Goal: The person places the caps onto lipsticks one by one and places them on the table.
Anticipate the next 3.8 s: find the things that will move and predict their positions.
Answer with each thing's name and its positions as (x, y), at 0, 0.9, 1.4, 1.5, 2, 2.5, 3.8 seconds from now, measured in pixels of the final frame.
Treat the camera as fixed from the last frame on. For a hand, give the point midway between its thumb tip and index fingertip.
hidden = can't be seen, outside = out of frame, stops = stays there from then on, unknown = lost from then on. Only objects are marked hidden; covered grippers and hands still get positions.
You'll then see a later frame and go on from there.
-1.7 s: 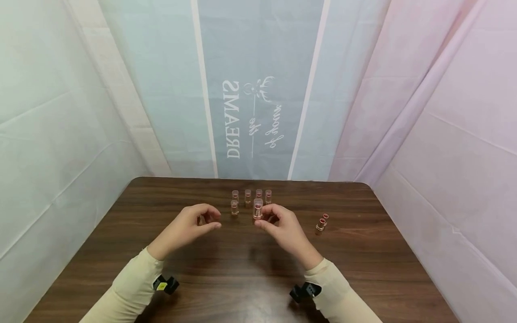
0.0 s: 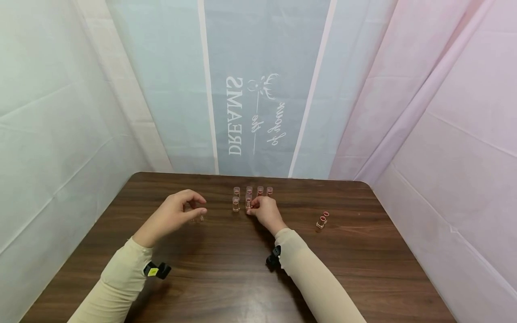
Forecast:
clear lipstick cap: hidden (191, 220) (191, 220) (191, 220) (191, 220) (191, 220) (184, 211)
left hand: (208, 210) (206, 208) (205, 207) (205, 207) (206, 209) (192, 206) (184, 207)
right hand: (251, 211) (251, 212) (262, 203) (269, 202) (296, 208) (315, 202) (329, 223)

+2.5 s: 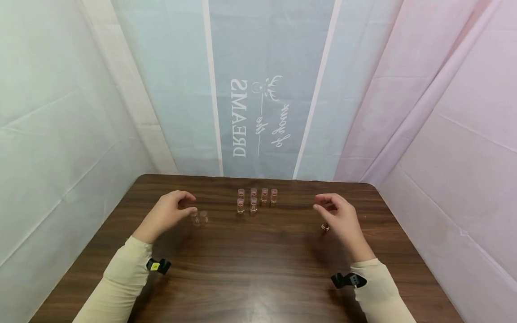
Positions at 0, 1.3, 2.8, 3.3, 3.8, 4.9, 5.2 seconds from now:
rose-gold lipstick tube: hidden (330, 219) (323, 202) (282, 215) (270, 226) stops
clear lipstick cap: (195, 218) (189, 212) (201, 215) (202, 215) (217, 220) (275, 212) (276, 217)
left hand: (197, 207) (189, 208) (206, 220) (208, 221) (220, 223) (275, 209) (277, 213)
right hand: (320, 204) (335, 225) (324, 210) (283, 225) (271, 235) (272, 232) (273, 230)

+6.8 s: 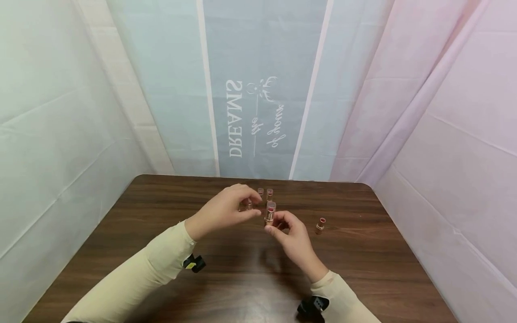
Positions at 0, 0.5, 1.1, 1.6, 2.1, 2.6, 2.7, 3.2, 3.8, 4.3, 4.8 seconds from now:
rose-gold lipstick tube: (270, 217) (270, 216) (276, 215) (272, 200) (260, 205) stops
clear lipstick cap: (271, 208) (272, 208) (279, 207) (275, 194) (262, 199) stops
left hand: (263, 212) (240, 222) (230, 221) (220, 214) (217, 212) (216, 214) (216, 214) (216, 216) (207, 209) (202, 205) (200, 205)
right hand: (271, 226) (270, 227) (278, 225) (275, 210) (263, 211) (264, 214) (264, 213) (263, 213) (268, 211) (291, 207) (307, 211)

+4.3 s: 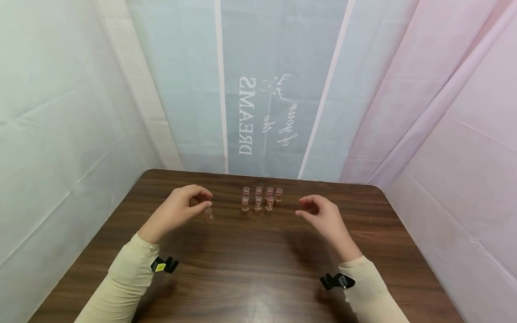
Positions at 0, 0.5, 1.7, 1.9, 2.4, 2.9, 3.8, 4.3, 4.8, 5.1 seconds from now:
rose-gold lipstick tube: (331, 226) (331, 226) (331, 226) (331, 227) (331, 226) (328, 223) (316, 201) (288, 213) (271, 228) (267, 231)
clear lipstick cap: (208, 214) (208, 214) (210, 213) (210, 213) (209, 214) (208, 213) (211, 205) (214, 206) (227, 214) (241, 215)
left hand: (214, 204) (212, 203) (213, 213) (212, 213) (212, 215) (210, 212) (212, 204) (216, 207) (232, 217) (244, 216)
right hand: (303, 209) (320, 213) (337, 233) (335, 234) (334, 234) (333, 232) (319, 211) (290, 222) (272, 236) (269, 241)

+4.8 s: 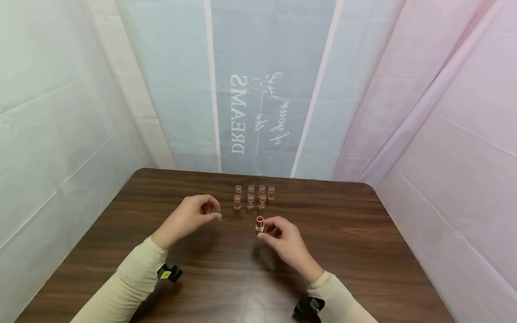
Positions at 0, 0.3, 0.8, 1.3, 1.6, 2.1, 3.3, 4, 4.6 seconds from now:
rose-gold lipstick tube: (260, 225) (257, 228) (256, 231) (257, 231) (257, 231) (257, 230) (273, 219) (275, 204) (275, 206)
clear lipstick cap: (217, 212) (231, 212) (255, 218) (257, 223) (258, 224) (258, 223) (275, 212) (277, 198) (276, 200)
left hand: (222, 215) (234, 213) (258, 218) (262, 224) (262, 225) (261, 223) (233, 225) (227, 224) (228, 226)
right hand: (262, 234) (260, 239) (258, 239) (260, 236) (259, 237) (261, 235) (276, 227) (277, 211) (278, 212)

